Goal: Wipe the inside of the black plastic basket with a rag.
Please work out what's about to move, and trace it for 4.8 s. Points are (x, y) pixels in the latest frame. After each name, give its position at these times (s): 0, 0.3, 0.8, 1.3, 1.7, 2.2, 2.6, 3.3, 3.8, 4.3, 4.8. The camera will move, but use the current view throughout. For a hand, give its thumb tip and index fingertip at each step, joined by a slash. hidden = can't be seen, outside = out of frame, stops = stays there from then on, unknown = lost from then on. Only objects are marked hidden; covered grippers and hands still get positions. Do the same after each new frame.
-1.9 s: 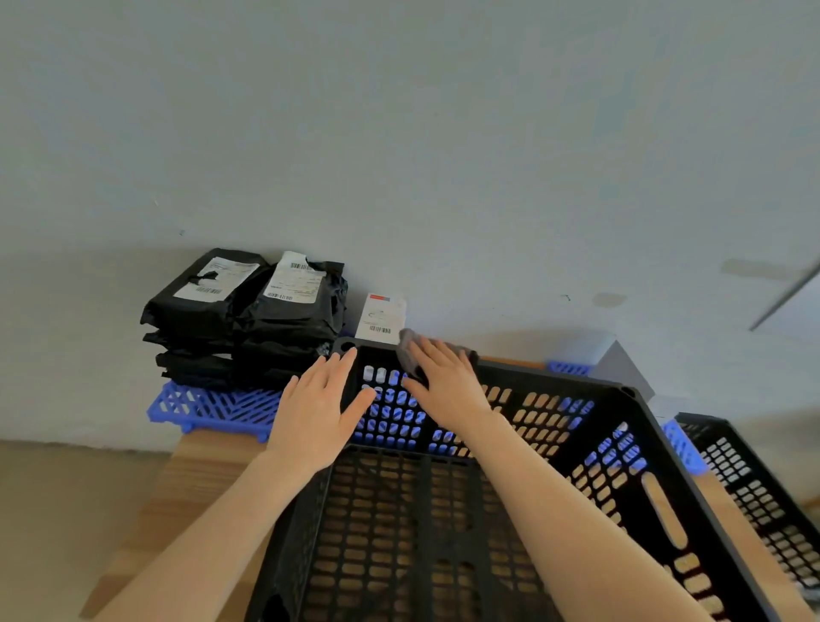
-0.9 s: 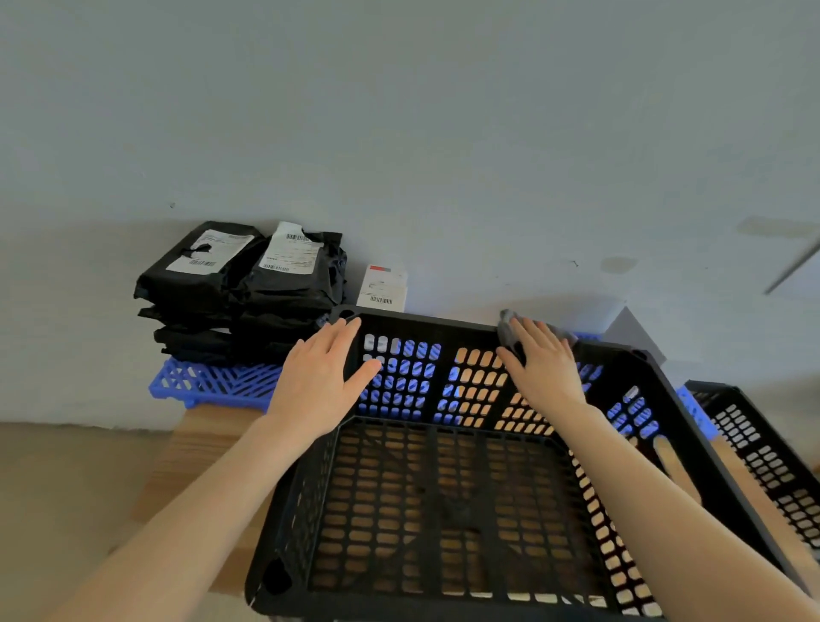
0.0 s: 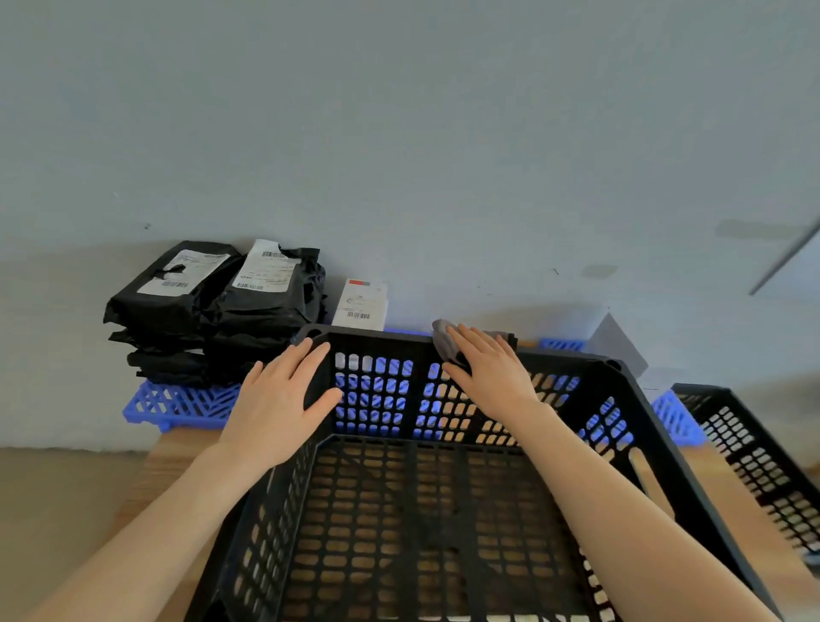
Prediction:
gray and green rag: (454, 340) (539, 351) (633, 374) (715, 519) (715, 532) (619, 372) (650, 425) (657, 438) (616, 374) (726, 552) outside
left hand: (334, 387)/(322, 339) (366, 391)/(340, 344) (521, 390)/(531, 334) (527, 409)/(527, 343) (523, 413)/(521, 349) (519, 416)/(518, 353) (517, 412)/(519, 347) (520, 411)/(526, 345) (519, 408)/(526, 340) (516, 414)/(525, 344) (516, 415)/(526, 346)
right hand: (445, 360)/(453, 322) (529, 363)/(540, 326) (624, 387)/(635, 368) (700, 538)/(722, 502) (684, 543)/(732, 507) (603, 375)/(640, 354) (636, 426)/(668, 403) (643, 438)/(679, 411) (609, 384)/(629, 351) (709, 545)/(719, 524) outside

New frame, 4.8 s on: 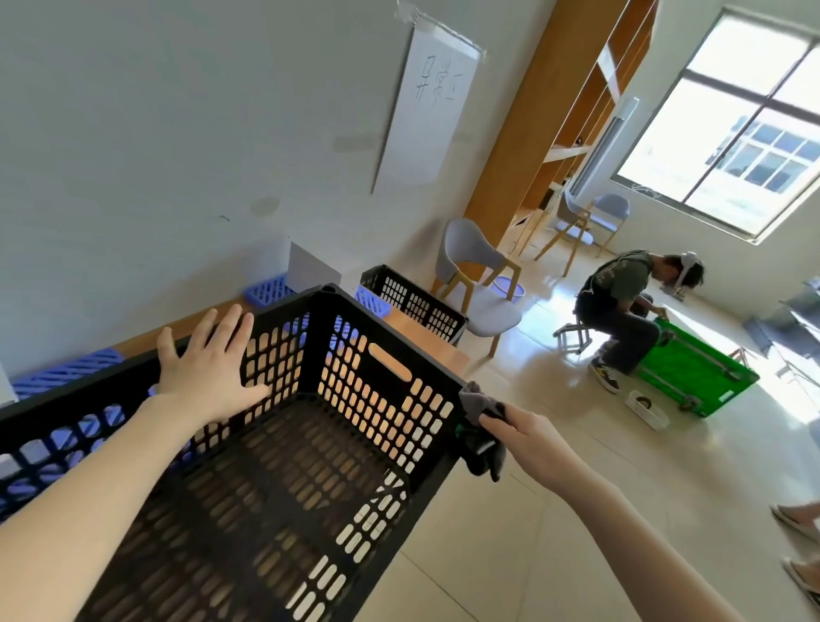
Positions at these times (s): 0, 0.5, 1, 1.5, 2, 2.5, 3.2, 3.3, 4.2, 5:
gray and green rag: (479, 423) (424, 504) outside outside outside (470, 434) outside outside (457, 455) (71, 574)
left hand: (272, 379)/(245, 309) (216, 540)/(219, 462) outside outside outside outside outside outside outside outside
right hand: (483, 415)/(475, 416) (414, 537)/(396, 482) outside outside outside (456, 456)/(445, 417) outside outside (442, 480)/(427, 437) (81, 517)/(51, 547)

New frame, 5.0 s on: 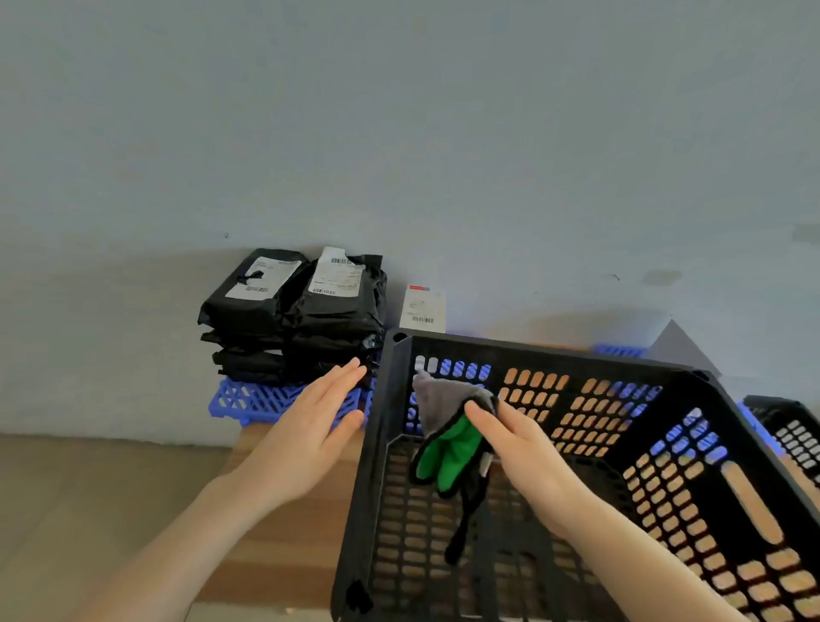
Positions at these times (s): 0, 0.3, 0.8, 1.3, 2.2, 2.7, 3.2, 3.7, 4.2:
gray and green rag: (448, 430) (440, 368) (407, 357) (404, 424) (413, 352) (404, 416) (406, 400) (406, 380) (395, 456)
left hand: (362, 412)/(365, 361) (380, 401)/(380, 352) (409, 383)/(394, 346) (411, 394)/(393, 358) (414, 393)/(385, 353) (403, 386)/(382, 356) (402, 382)/(383, 352) (406, 385)/(383, 353) (409, 391)/(383, 357)
right hand: (466, 404)/(448, 409) (451, 356)/(445, 348) (393, 389)/(404, 350) (399, 426)/(390, 432) (403, 377)/(411, 347) (402, 420)/(392, 430) (397, 422)/(395, 394) (397, 407)/(395, 376) (391, 464)/(386, 449)

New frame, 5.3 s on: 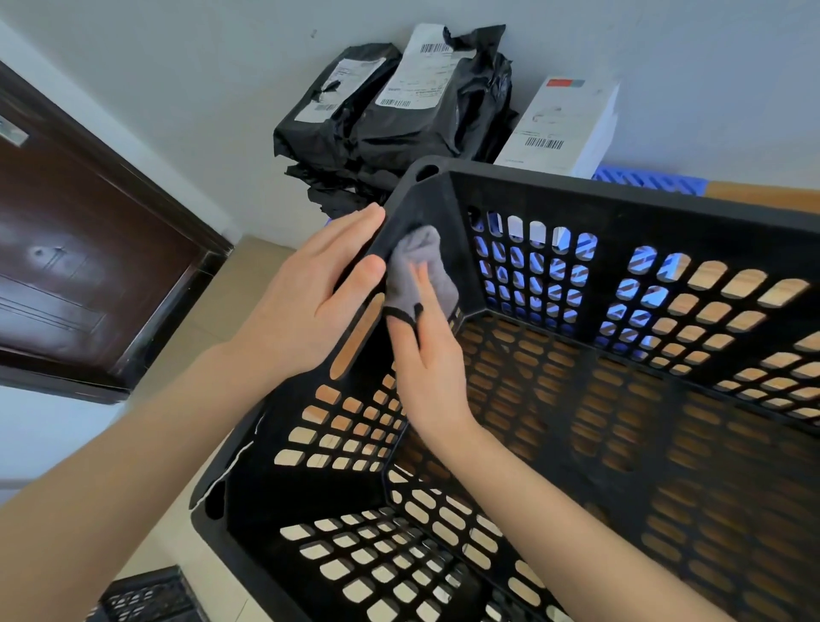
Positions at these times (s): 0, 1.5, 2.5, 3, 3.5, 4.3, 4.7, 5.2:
gray and green rag: (419, 272) (292, 445) (400, 262) (309, 458) (387, 380) (415, 338) (400, 317) (439, 356)
left hand: (375, 252)/(377, 206) (262, 386)/(298, 361) (264, 461)/(275, 364) (284, 465)/(280, 358) (318, 459)/(316, 346) (320, 448)/(321, 348) (341, 402)/(328, 297) (355, 391)/(355, 300)
right hand: (395, 308)/(411, 259) (323, 518)/(273, 456) (395, 317)/(393, 254) (338, 520)/(293, 469) (373, 431)/(380, 369) (394, 381)/(412, 322) (378, 361)/(393, 302) (423, 371)/(438, 337)

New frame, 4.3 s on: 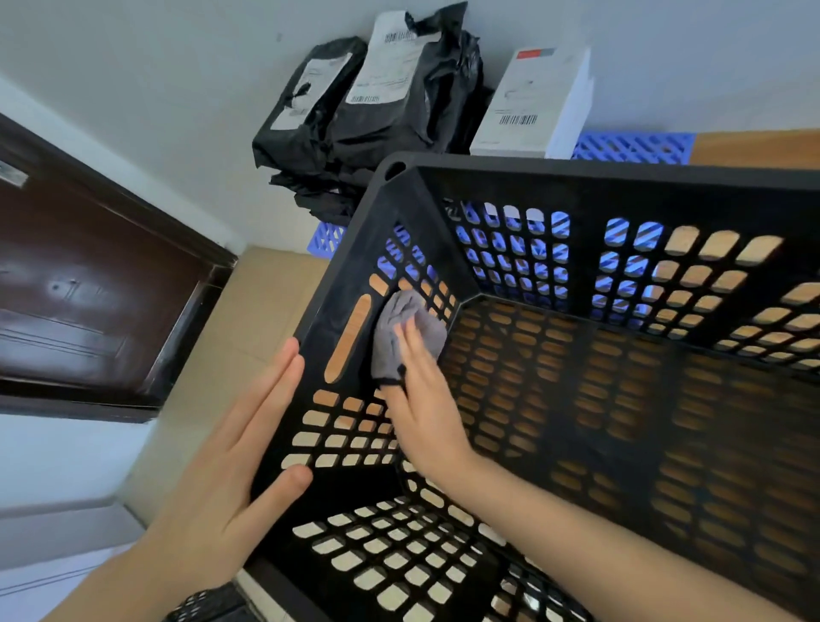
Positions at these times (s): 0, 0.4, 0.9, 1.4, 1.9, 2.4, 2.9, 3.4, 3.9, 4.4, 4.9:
gray and green rag: (406, 333) (387, 315) (435, 347) (424, 377) (410, 390) (397, 394) (383, 412) (366, 421) (366, 437) (382, 443) (304, 461)
left hand: (316, 452)/(309, 356) (329, 407)/(310, 306) (344, 395)/(336, 306) (342, 393)/(334, 307) (341, 391)/(330, 304) (341, 394)/(331, 305) (339, 391)/(331, 304) (331, 386)/(328, 306) (308, 378)/(316, 304) (303, 374)/(305, 302) (300, 376)/(306, 305)
right hand: (391, 377)/(401, 318) (370, 361)/(378, 301) (421, 363)/(432, 328) (412, 394)/(421, 356) (394, 411)/(406, 370) (381, 428)/(385, 378) (376, 449)/(373, 395) (361, 456)/(356, 399) (360, 451)/(352, 408) (389, 475)/(373, 429) (312, 465)/(289, 425)

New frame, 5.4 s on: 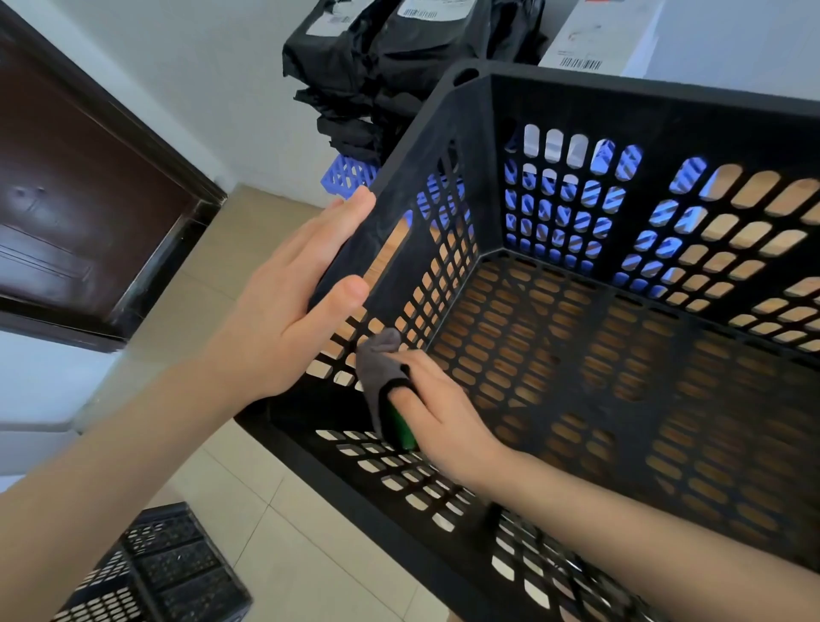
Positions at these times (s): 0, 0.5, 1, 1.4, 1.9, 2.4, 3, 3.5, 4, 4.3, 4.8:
gray and green rag: (383, 381) (394, 390) (375, 405) (421, 410) (551, 218) (478, 114) (625, 148) outside (554, 120) (511, 113) outside
left hand: (361, 267)/(363, 194) (363, 268)/(364, 193) (367, 277)/(365, 194) (366, 283)/(363, 187) (423, 170)/(412, 57) (431, 149)/(437, 24) (470, 169)/(470, 50) (473, 173)/(469, 45) (455, 129)/(461, 41) (455, 129)/(459, 43) (461, 133)/(465, 52)
right hand: (389, 379)/(368, 354) (408, 412)/(386, 380) (387, 416)/(367, 396) (429, 394)/(406, 386) (570, 190)/(556, 163) (452, 149)/(469, 89) (620, 145)/(682, 96) outside (526, 174)/(560, 92) (490, 180)/(516, 97) outside

